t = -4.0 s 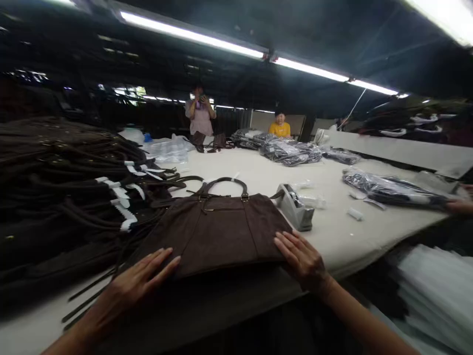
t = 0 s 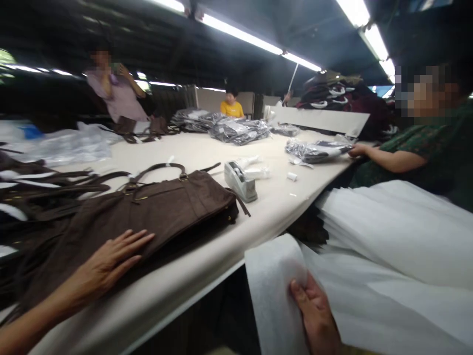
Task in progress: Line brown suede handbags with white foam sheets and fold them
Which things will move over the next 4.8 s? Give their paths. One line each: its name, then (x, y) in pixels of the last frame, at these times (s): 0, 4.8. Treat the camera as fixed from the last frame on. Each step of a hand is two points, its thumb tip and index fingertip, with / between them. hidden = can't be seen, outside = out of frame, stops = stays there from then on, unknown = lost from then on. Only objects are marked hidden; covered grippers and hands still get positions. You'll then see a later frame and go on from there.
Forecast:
brown suede handbag: (144, 225) (152, 219)
white foam sheet: (275, 294) (82, 314)
left hand: (136, 254)/(151, 235) (99, 212)/(139, 197)
right hand: (287, 281)/(283, 259) (130, 289)/(125, 261)

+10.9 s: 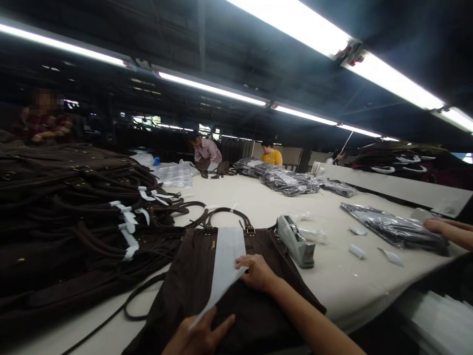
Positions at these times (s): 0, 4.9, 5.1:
white foam sheet: (226, 268) (235, 306) (239, 305)
left hand: (202, 333)/(233, 315) (242, 303)/(249, 283) (237, 299)/(238, 282)
right hand: (238, 275)/(234, 274) (263, 347)/outside (247, 304)/(258, 324)

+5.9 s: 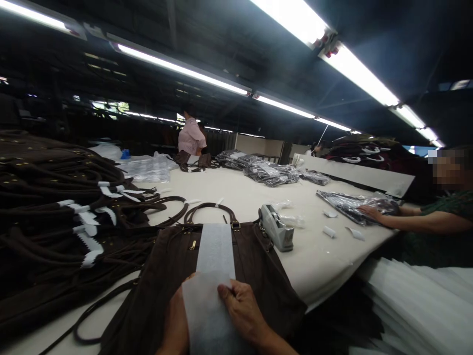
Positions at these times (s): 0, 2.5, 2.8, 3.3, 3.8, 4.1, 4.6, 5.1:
white foam sheet: (212, 291) (226, 279) (223, 279) (225, 285) (222, 285) (223, 287) (221, 294) (225, 292)

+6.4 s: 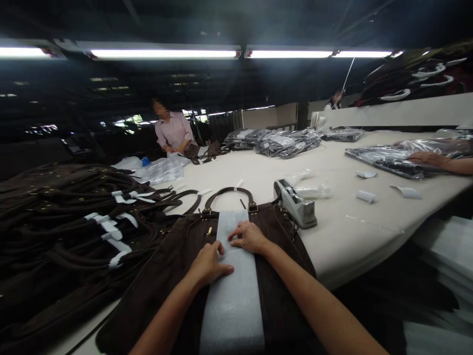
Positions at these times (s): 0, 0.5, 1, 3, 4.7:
white foam sheet: (233, 281) (229, 272) (234, 265) (233, 244) hidden
left hand: (228, 269)/(222, 258) (224, 250)/(219, 248) (227, 254)/(226, 253) (242, 270)/(245, 254) unknown
right hand: (231, 244)/(228, 241) (232, 228)/(234, 245) (232, 243)/(240, 250) (239, 245)/(238, 247) (313, 216)/(317, 229)

